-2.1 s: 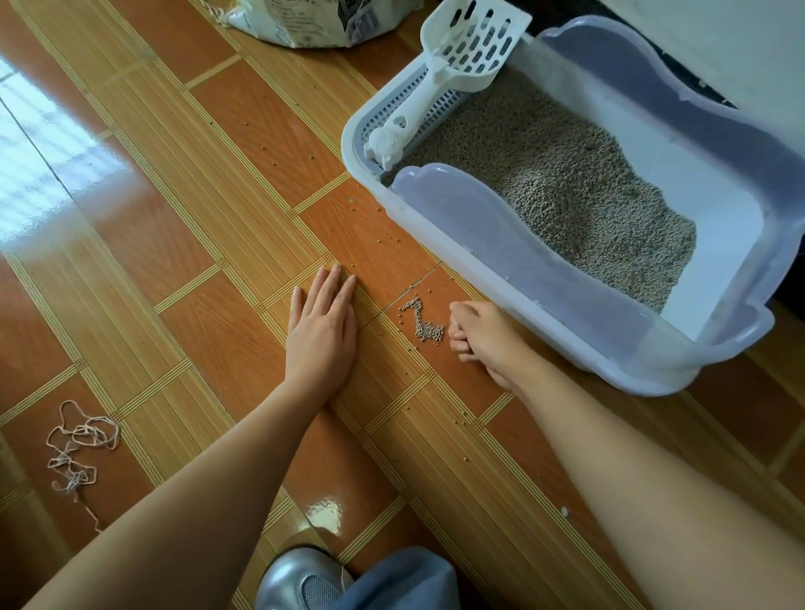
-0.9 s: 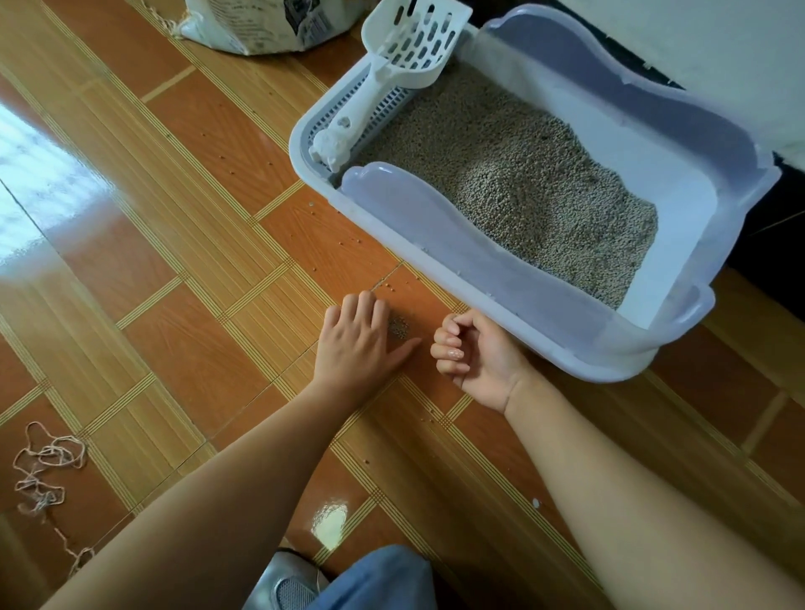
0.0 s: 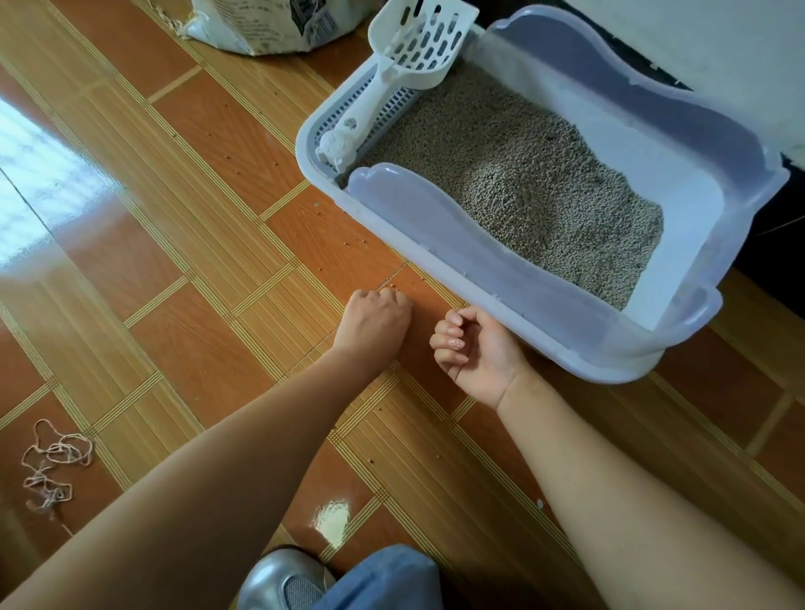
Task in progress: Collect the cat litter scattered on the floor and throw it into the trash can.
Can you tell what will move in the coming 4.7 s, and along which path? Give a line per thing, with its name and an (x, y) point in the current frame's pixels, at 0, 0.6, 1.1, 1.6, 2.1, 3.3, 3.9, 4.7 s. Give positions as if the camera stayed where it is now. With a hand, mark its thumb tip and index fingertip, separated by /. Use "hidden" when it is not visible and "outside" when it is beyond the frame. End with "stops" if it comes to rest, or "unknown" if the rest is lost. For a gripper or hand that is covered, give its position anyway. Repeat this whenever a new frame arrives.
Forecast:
small handful of gray cat litter: hidden hidden (309, 315) (292, 314) (276, 313) (276, 309) hidden hidden
small handful of gray cat litter: (383, 330) (383, 330) (383, 330) (383, 330) hidden (401, 293) hidden hidden
left hand: (401, 298)/(401, 297) (318, 277)/(311, 301) (306, 282)/(310, 298) (293, 286)/(295, 312) (260, 284)/(275, 295) (249, 281)/(284, 276) (264, 284)/(267, 300) (263, 289)/(262, 305)
right hand: (448, 316)/(462, 325) (438, 323)/(441, 330) (425, 308)/(428, 322) (410, 290)/(417, 325) (352, 316)/(393, 317) (399, 293)/(411, 301) (414, 275)/(422, 294) (357, 351)/(387, 345)

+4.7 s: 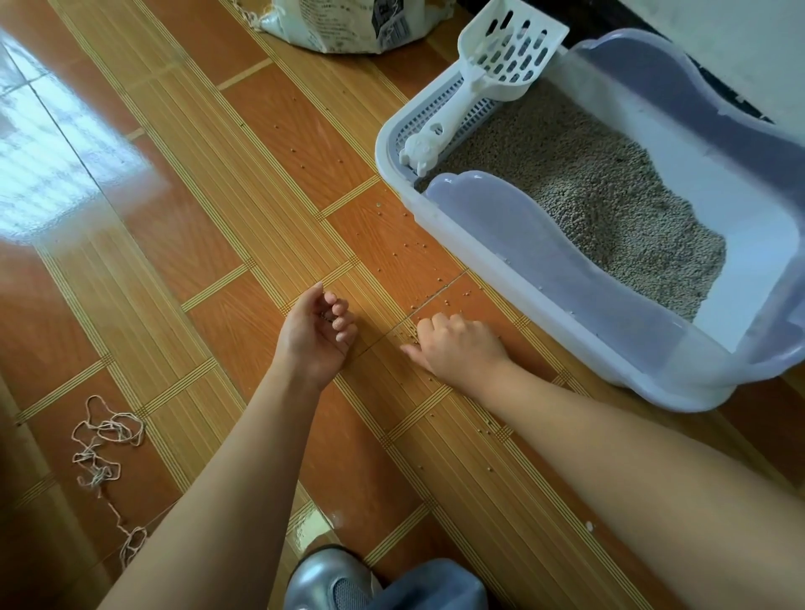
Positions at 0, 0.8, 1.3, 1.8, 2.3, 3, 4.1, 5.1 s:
small handful of gray cat litter: hidden hidden hidden hidden (322, 309) (311, 279) hidden hidden
left hand: (325, 285)/(331, 301) (325, 286)/(332, 302) (324, 286)/(330, 301) (325, 284)/(328, 298) (321, 280)/(326, 293) (308, 249)/(315, 254) unknown
right hand: (408, 355)/(441, 351) (445, 343)/(452, 345) (416, 337)/(451, 335) (433, 367)/(442, 368) (427, 310)/(440, 338) (408, 244)/(420, 258) unknown

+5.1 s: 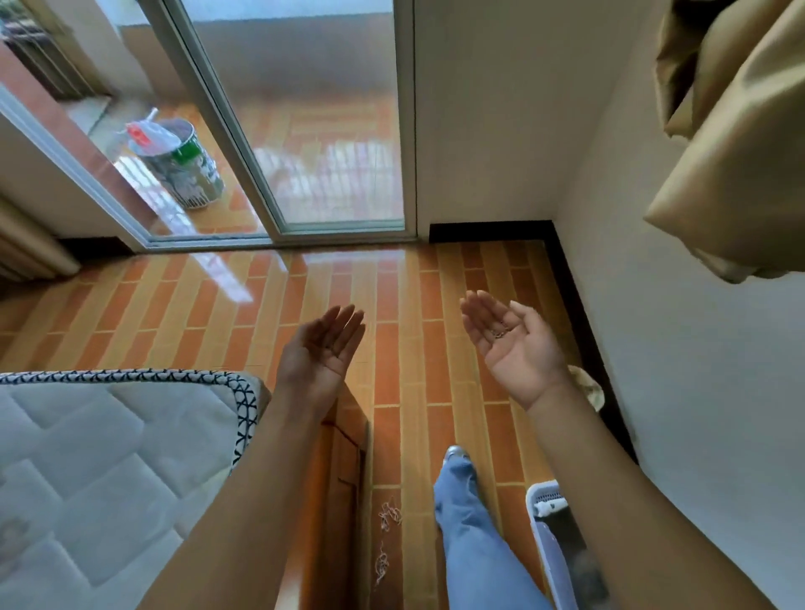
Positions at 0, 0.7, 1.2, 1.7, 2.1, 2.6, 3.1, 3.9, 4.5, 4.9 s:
small handful of gray cat litter: (327, 347) (274, 198) (168, 126) (104, 87) (73, 66) (26, 53) (30, 39) (89, 75) (137, 137) (136, 137)
small handful of gray cat litter: (499, 332) (385, 141) (253, 53) (187, 55) (140, 44) (93, 32) (110, 26) (149, 67) hidden hidden
left hand: (327, 321)/(343, 310) (264, 183)/(273, 166) (153, 117)/(161, 101) (89, 80)/(96, 66) (60, 60)/(64, 47) (22, 47)/(26, 34) (32, 37)/(31, 20) (91, 72)/(95, 65) (139, 134)/(144, 130) (138, 134)/(143, 130)
right hand: (505, 304)/(477, 294) (381, 119)/(365, 120) (244, 28)/(239, 51) (177, 48)/(164, 44) (127, 41)/(114, 36) (85, 31)/(73, 24) (109, 24)/(96, 15) (149, 65)/(141, 61) (184, 132)/(189, 139) (178, 125)/(182, 130)

